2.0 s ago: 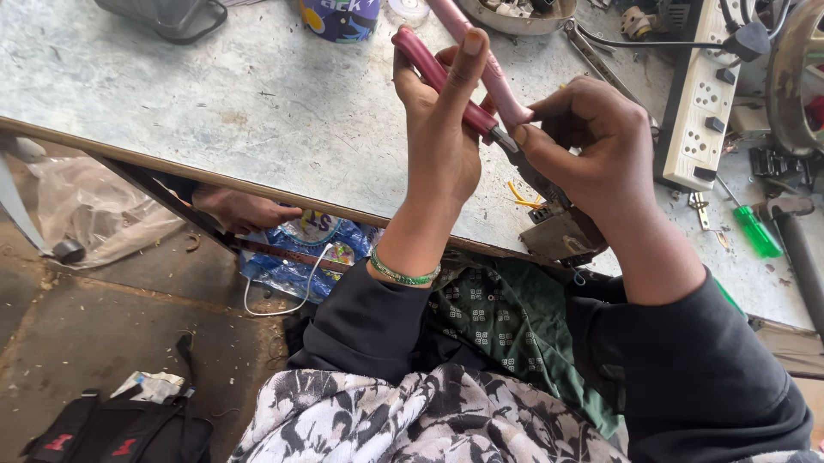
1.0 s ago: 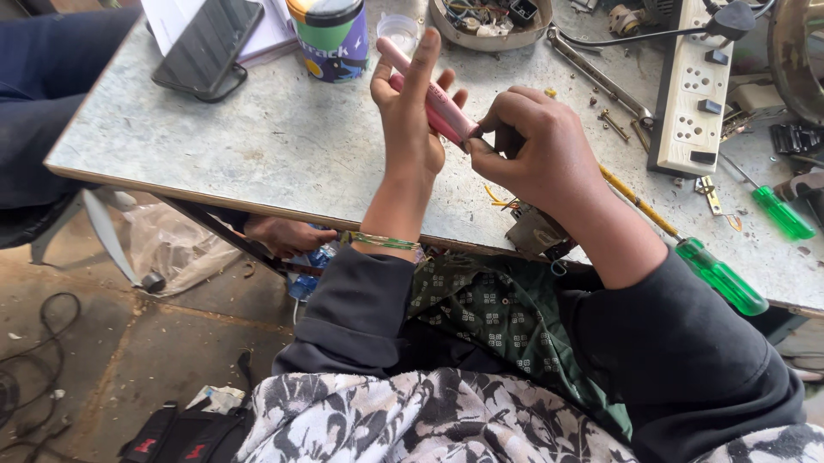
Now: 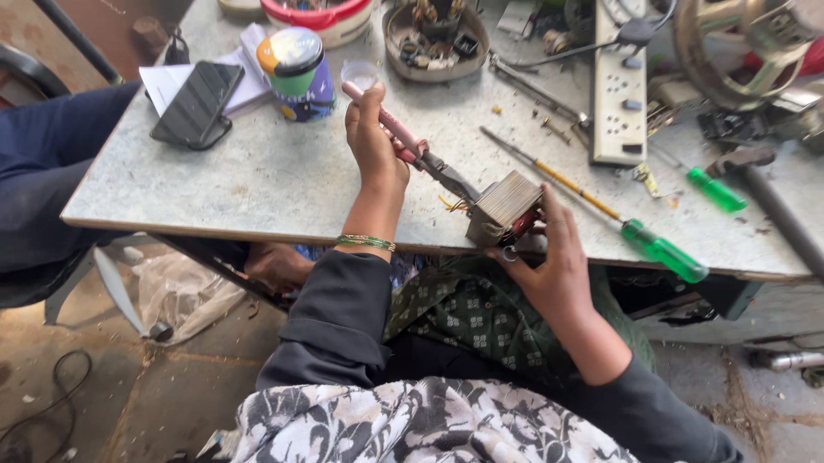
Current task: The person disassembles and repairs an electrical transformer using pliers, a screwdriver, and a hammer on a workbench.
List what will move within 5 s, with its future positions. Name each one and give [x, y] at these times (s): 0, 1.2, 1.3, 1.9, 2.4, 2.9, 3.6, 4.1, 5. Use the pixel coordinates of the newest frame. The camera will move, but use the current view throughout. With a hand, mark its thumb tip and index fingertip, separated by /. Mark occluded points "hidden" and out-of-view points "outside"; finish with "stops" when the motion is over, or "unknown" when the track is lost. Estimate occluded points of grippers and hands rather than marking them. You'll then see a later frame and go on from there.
pink-handled pliers: [412, 150] [424, 124] stops
small transformer: [505, 211] [504, 191] stops
long screwdriver with green handle and yellow shaft: [592, 202] [629, 196] [660, 211] [625, 337] [625, 332] [638, 316] [646, 305] [643, 313] [638, 309]
left hand: [376, 86]/[374, 99] [388, 52]/[388, 66] [391, 57]/[386, 70] [392, 73]/[404, 98] [400, 77]/[415, 97] [415, 86]/[415, 100] [390, 67]/[380, 79] [391, 74]/[367, 78] [380, 63]/[357, 72]
right hand: [492, 254]/[547, 187] [680, 264]/[682, 238] [710, 303]/[700, 292] [711, 407]/[676, 388] [711, 398]/[671, 381] [740, 422]/[723, 366] [734, 414]/[727, 350] [745, 423]/[729, 353] [725, 417]/[737, 373]

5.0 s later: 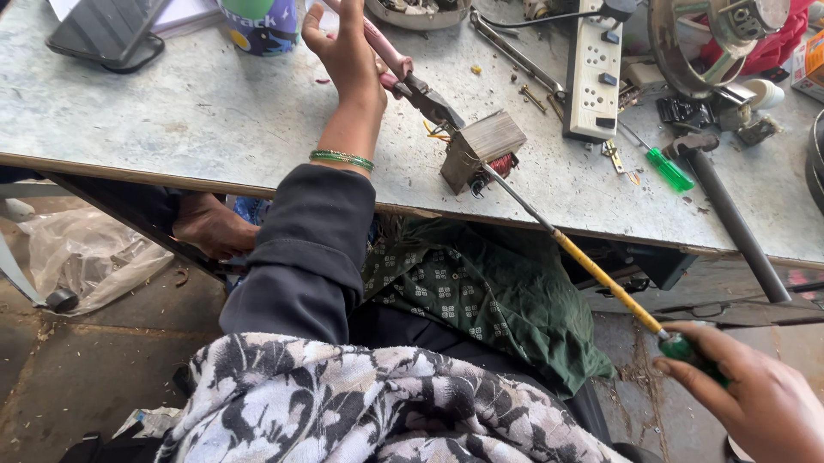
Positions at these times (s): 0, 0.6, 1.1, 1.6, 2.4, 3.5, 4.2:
long screwdriver with green handle and yellow shaft: [600, 274] [598, 273] [597, 293] [579, 297] [587, 311] [604, 280] [604, 300]
left hand: outside/[322, 5] [349, 1]/[322, 10] outside/[323, 9] outside/[310, 6] [337, 2]/[316, 11] [350, 12]/[337, 22] [339, 1]/[314, 8]
right hand: [662, 370]/[673, 332] [671, 364]/[665, 318] [678, 380]/[659, 367] [636, 371]/[610, 358] [661, 398]/[638, 357] [650, 375]/[640, 330] [670, 391]/[655, 346]

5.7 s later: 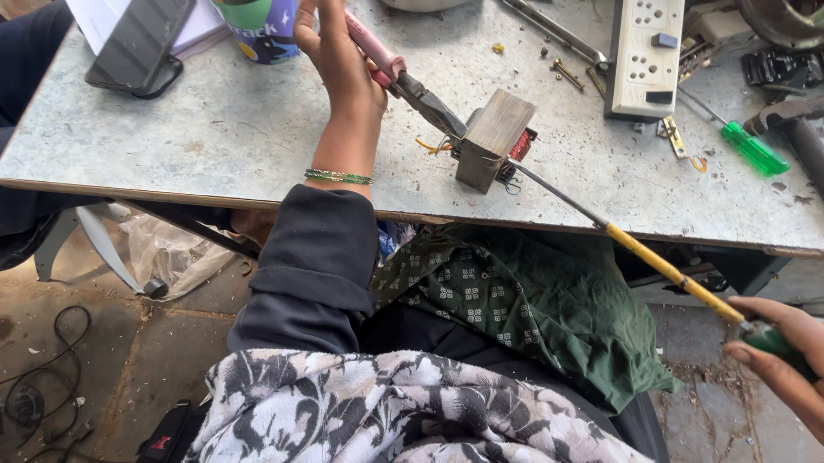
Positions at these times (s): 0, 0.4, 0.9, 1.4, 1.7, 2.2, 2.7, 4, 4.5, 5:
pink-handled pliers: [393, 73] [396, 73] [400, 73] [399, 73] [404, 74] [407, 71] [404, 73] [409, 71] [415, 70] [416, 69]
long screwdriver with green handle and yellow shaft: [667, 270] [694, 265] [697, 281] [684, 271] [705, 269] [704, 267] [694, 272] [734, 258] [740, 262] [729, 266]
left hand: outside outside/[322, 6] outside/[325, 6] outside outside/[331, 5] outside outside/[327, 3] [348, 8]/[339, 14] outside/[366, 12] outside/[375, 17]
right hand: [741, 355]/[754, 309] [767, 335]/[792, 304] [785, 376]/[782, 365] [771, 368]/[781, 330] [820, 366]/[823, 329] [822, 352]/[796, 339] [791, 360]/[780, 335] [819, 341]/outside [820, 347]/outside outside

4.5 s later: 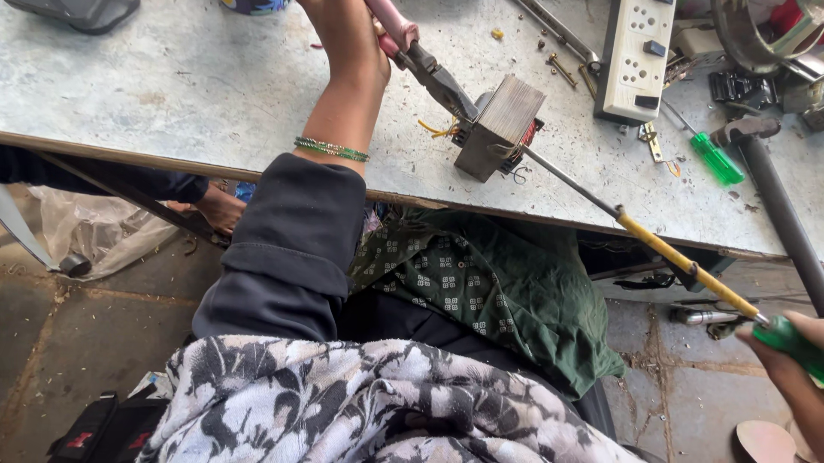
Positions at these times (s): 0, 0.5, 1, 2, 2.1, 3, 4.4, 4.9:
pink-handled pliers: [404, 45] [405, 45] [402, 46] [396, 45] [396, 43] [387, 41] [408, 39] [408, 38]
long screwdriver with green handle and yellow shaft: [682, 262] [677, 265] [656, 280] [661, 248] [655, 253] [662, 255] [664, 269] [673, 264]
right hand: [741, 338]/[763, 329] [754, 351]/[761, 313] [740, 364]/[723, 346] [733, 332]/[769, 313] [728, 344]/[748, 333] [745, 347]/[780, 310] [758, 364]/[754, 343] [753, 358]/[758, 322]

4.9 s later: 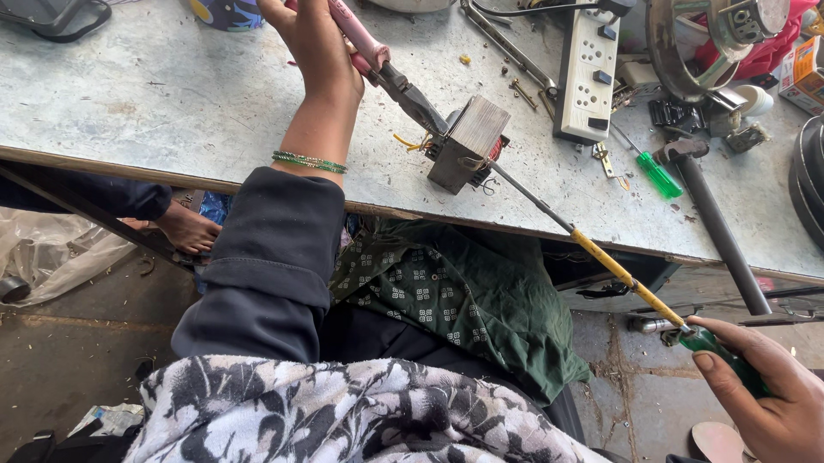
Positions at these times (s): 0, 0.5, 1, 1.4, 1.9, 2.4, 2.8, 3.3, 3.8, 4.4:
long screwdriver with green handle and yellow shaft: [623, 274] [627, 273] [635, 271] [634, 268] [637, 267] [656, 254] [658, 252] [649, 251] [630, 260] [637, 263]
right hand: [696, 357]/[697, 325] [703, 358]/[705, 324] [704, 349]/[709, 319] [710, 347]/[710, 320] [714, 343]/[711, 314] [754, 330]/[764, 285] [764, 317]/[760, 284] [721, 312]/[729, 293] [711, 332]/[707, 301] [705, 330]/[734, 310]

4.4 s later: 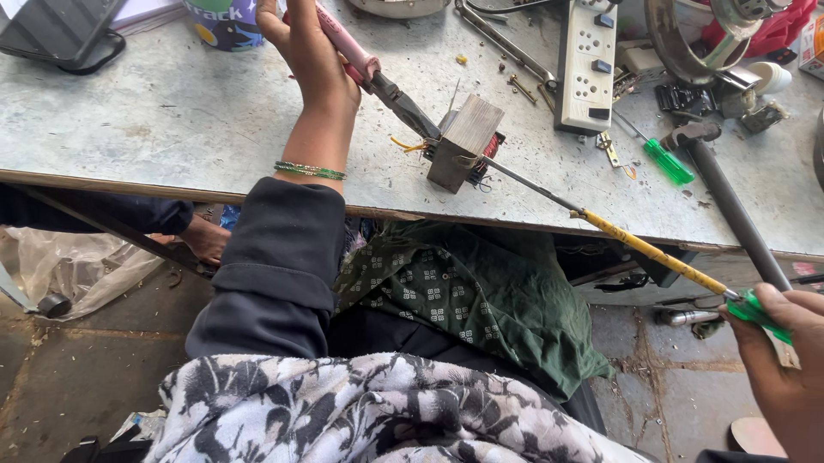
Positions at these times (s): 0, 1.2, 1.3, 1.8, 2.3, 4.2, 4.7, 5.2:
pink-handled pliers: [368, 73] [363, 65] [369, 65] [373, 60] outside hidden hidden hidden
long screwdriver with green handle and yellow shaft: [651, 252] [584, 169] stops
metal bracket with bolt: hidden [491, 160] [490, 162] [491, 159] [472, 162] hidden hidden [497, 170]
right hand: [728, 319]/[758, 297] [489, 161]/[497, 154] [492, 164]/[498, 160] [497, 168]/[504, 160] [474, 180]/[481, 165] [452, 211]/[457, 172] [474, 202]/[487, 151] [503, 164]/[503, 143]

